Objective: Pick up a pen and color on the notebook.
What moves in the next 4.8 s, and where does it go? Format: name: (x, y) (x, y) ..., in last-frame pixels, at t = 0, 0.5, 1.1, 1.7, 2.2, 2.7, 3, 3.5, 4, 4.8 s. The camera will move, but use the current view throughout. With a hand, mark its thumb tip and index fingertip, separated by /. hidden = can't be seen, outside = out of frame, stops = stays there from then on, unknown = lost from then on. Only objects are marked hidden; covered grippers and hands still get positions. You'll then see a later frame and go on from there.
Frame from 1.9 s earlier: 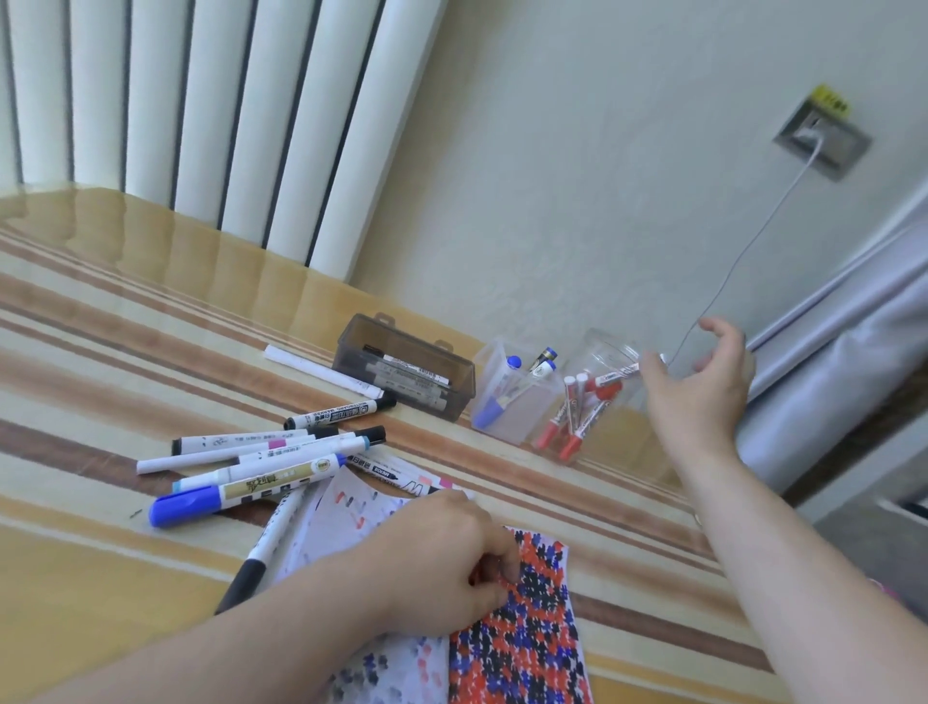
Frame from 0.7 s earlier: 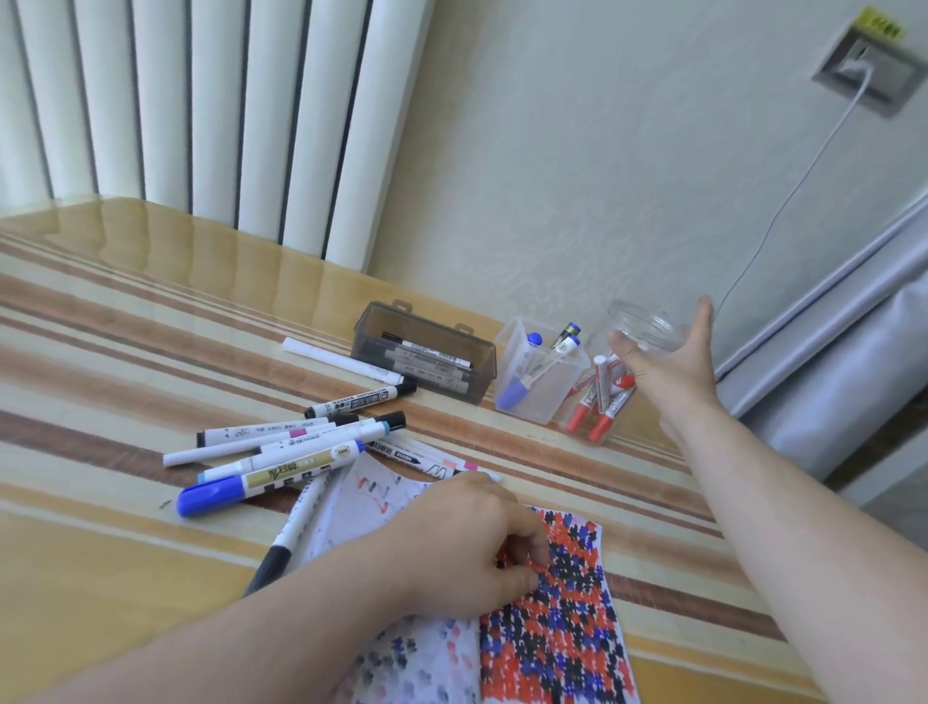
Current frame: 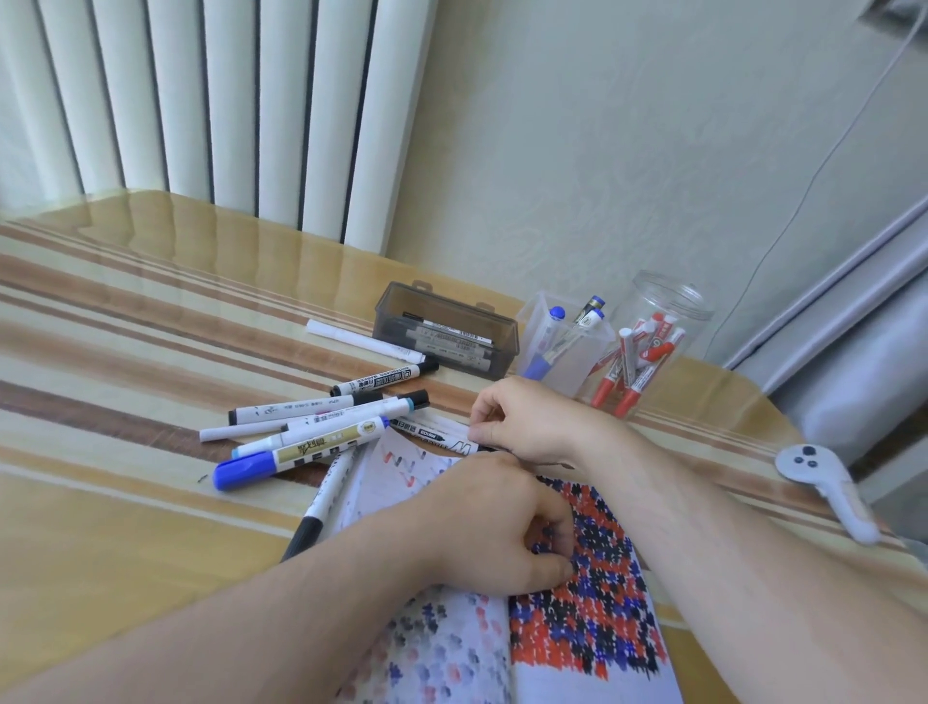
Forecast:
white pen with pink band: (451, 427) (612, 440) (645, 497) (737, 629) (733, 670) (730, 677) (726, 680) (728, 671) (733, 638) (633, 570)
left hand: (580, 561)/(571, 547) (590, 510)/(578, 501) (580, 494)/(578, 496) (580, 592)/(596, 571) (586, 601)/(596, 575) (585, 600)/(596, 575) (584, 599)/(597, 575) (585, 600)/(597, 573) (554, 511)/(575, 494) (575, 545)/(582, 538)
right hand: (467, 432)/(474, 433) (601, 438)/(574, 421) (580, 468)/(603, 480) (650, 629)/(662, 627) (648, 675)/(681, 681) (647, 678)/(681, 683) (649, 683)/(678, 688) (650, 675)/(680, 682) (641, 629)/(682, 627) (660, 579)/(636, 562)

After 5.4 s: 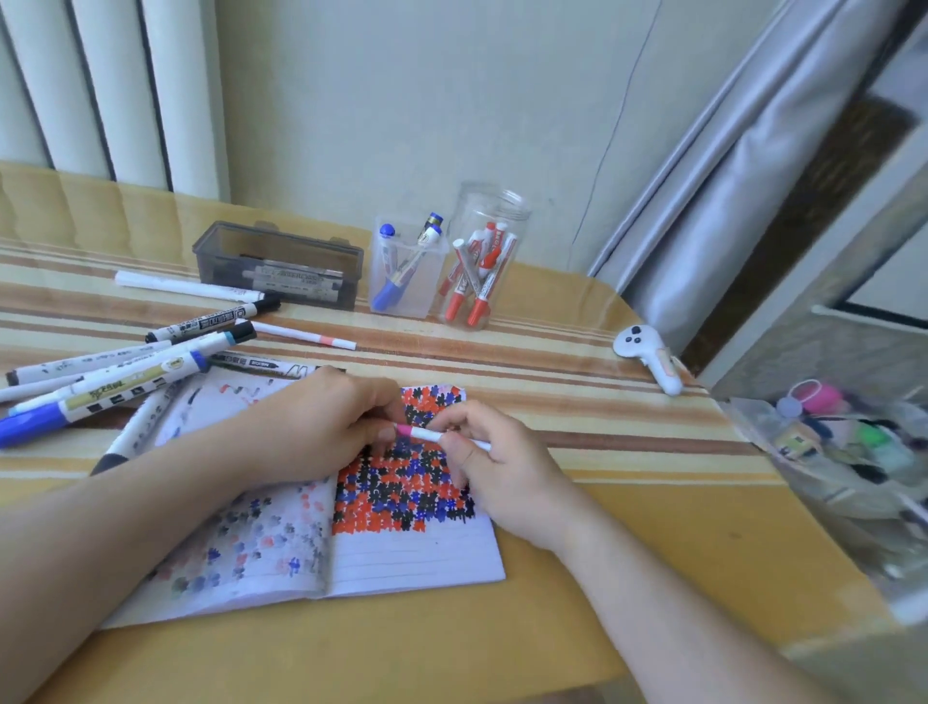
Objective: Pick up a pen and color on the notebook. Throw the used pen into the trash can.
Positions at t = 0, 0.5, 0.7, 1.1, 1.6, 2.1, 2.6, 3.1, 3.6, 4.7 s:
white pen with pink band: (438, 437) (672, 643) outside outside hidden hidden hidden hidden hidden hidden
white pen with orange band: (303, 335) (303, 335) hidden hidden hidden hidden (313, 341) (407, 366) (427, 377) (501, 472)
left hand: (390, 427)/(396, 434) (644, 619)/(645, 620) outside outside outside (386, 414)/(368, 417) (365, 425)/(330, 427) (382, 402)/(357, 371) (385, 400)/(366, 397) (407, 506)/(424, 484)
right hand: (442, 435)/(431, 437) (684, 660)/(652, 620) outside outside outside (428, 371)/(408, 352) (327, 342)/(343, 347) (352, 394)/(381, 399) (369, 392)/(396, 395) (453, 500)/(473, 499)

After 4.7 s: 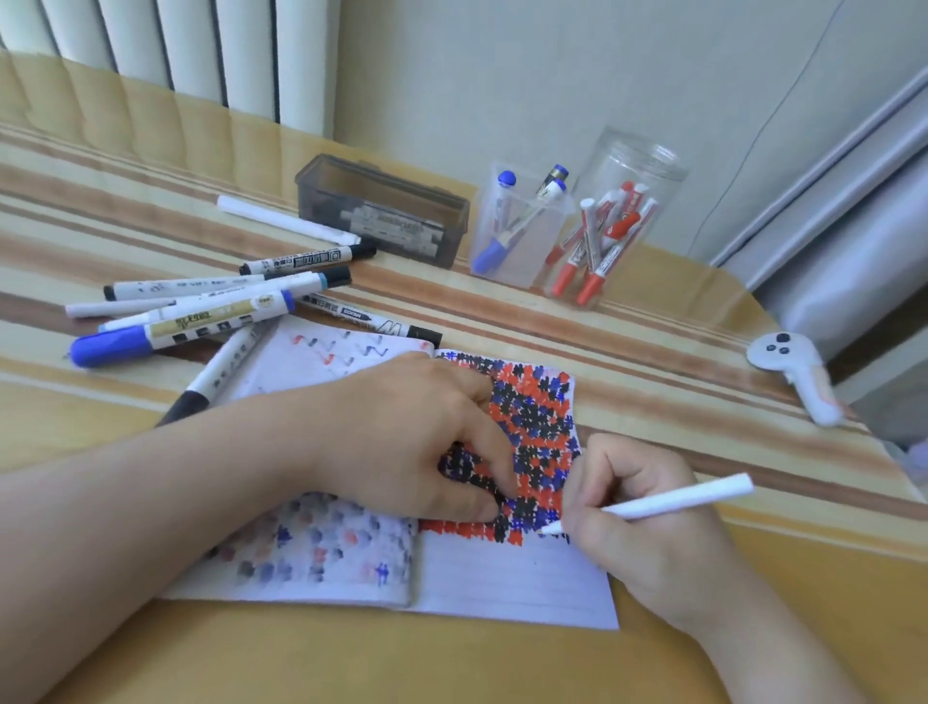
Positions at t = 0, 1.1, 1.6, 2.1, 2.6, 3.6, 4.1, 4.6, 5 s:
white pen with orange band: (650, 505) (637, 523) (639, 526) (641, 521) (615, 329) (525, 353) (525, 354) (538, 364) outside
left hand: (509, 515)/(529, 490) (510, 509)/(529, 491) (508, 508)/(531, 489) (482, 440)/(544, 445) (470, 362)/(474, 357) (469, 346)/(475, 354) (469, 350)/(478, 352) (484, 394)/(492, 364) outside
right hand: (571, 523)/(599, 528) (554, 536)/(588, 543) (553, 537)/(588, 544) (557, 536)/(593, 541) (596, 334)/(572, 329) (507, 354)/(515, 347) (514, 358)/(510, 344) (595, 356)/(600, 353) outside

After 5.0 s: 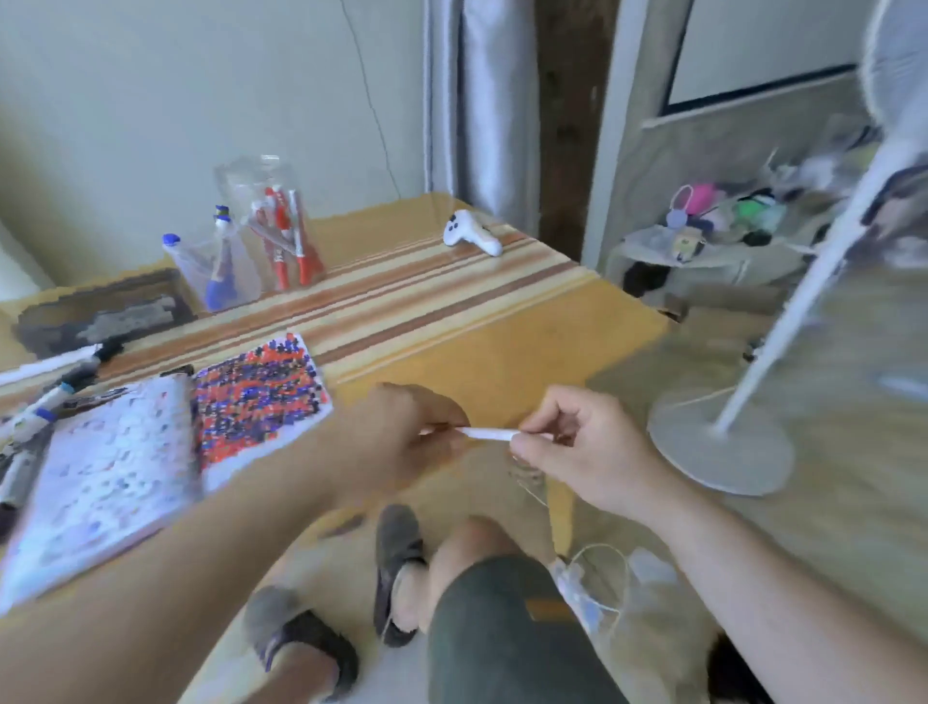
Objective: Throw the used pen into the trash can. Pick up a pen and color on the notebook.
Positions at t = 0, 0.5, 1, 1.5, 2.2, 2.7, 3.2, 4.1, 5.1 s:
white pen with orange band: (490, 434) outside hidden hidden hidden hidden hidden hidden hidden
white marker with black cap: hidden hidden hidden hidden (13, 424) (134, 299) (165, 301) (235, 276) (285, 381)
left hand: (461, 439)/(467, 437) outside (687, 665)/(705, 664) (265, 352)/(273, 344) (243, 402)/(240, 396) (201, 345)/(214, 333) (180, 328)/(200, 318) (220, 378)/(214, 349) (249, 408)/(271, 385)
right hand: (515, 443)/(533, 444) outside (723, 679)/(710, 654) (323, 355)/(303, 333) (74, 398)/(55, 401) (187, 304)/(219, 297) (147, 323)/(167, 312) (240, 282)/(240, 288) (281, 406)/(305, 402)

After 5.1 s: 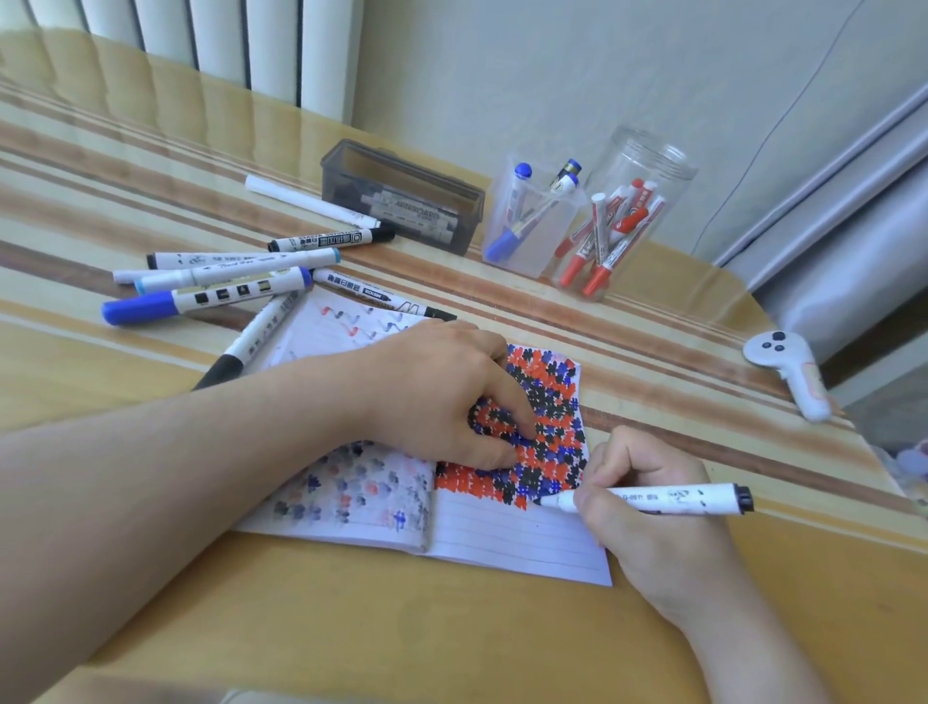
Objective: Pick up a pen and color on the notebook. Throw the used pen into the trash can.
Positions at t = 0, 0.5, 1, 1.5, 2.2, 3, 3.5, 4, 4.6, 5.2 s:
white marker with black cap: (645, 499) (648, 498) (646, 495) (662, 446) (581, 416) (585, 445) (579, 439) outside hidden hidden
left hand: (530, 454)/(545, 424) (529, 455)/(545, 423) (529, 458)/(545, 425) (500, 377)/(528, 311) (529, 404)/(553, 387) (553, 451)/(547, 408) (550, 423)/(512, 429) outside outside (596, 427)/(596, 419)
right hand: (581, 496)/(606, 509) (586, 498)/(609, 511) (585, 490)/(609, 504) (638, 444)/(626, 425) (632, 431)/(594, 410) (574, 459)/(597, 449) (582, 445)/(590, 435) outside outside (757, 479)/(813, 426)

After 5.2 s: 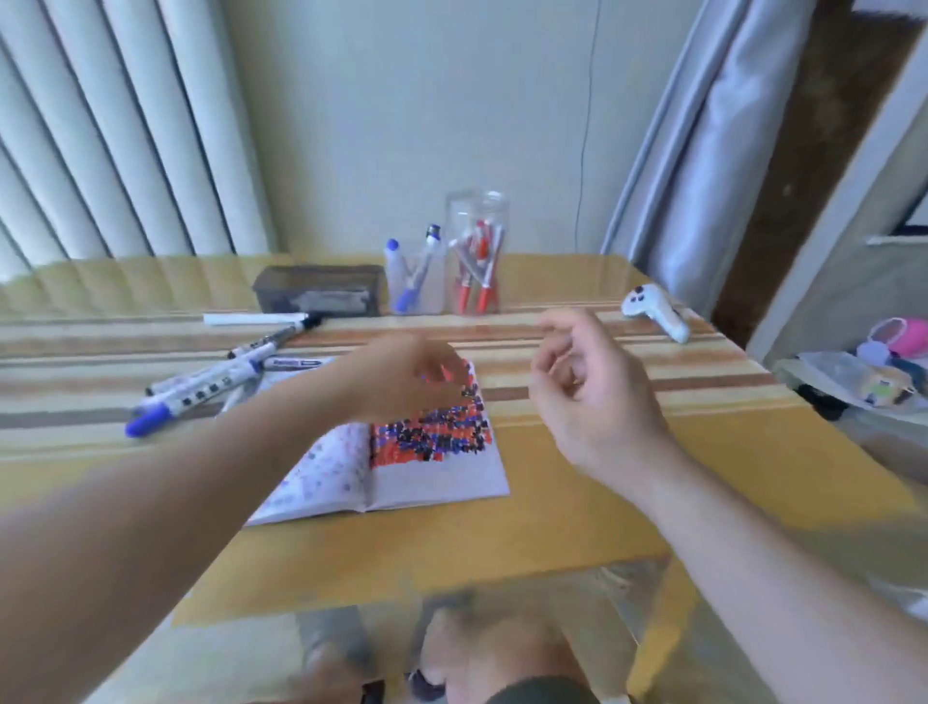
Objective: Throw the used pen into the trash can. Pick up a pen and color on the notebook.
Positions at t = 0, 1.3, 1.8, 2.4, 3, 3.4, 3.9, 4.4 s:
white marker with black cap and squiggle label: (296, 363) (423, 329) (412, 330) (405, 333) (410, 332) (399, 343) (384, 360) (397, 364)
left hand: (462, 389)/(466, 386) (408, 365)/(390, 352) (386, 346)/(386, 348) (403, 379)/(380, 367) (397, 361)/(378, 369) (384, 355)/(387, 350) (381, 361)/(380, 375) (382, 366)/(378, 379)
right hand: (538, 377)/(529, 332) (393, 349)/(388, 348) (392, 328)/(410, 333) (381, 326)/(407, 336) (378, 328)/(404, 334) (429, 336)/(432, 338) (376, 370)/(400, 373) (367, 371)/(389, 363)

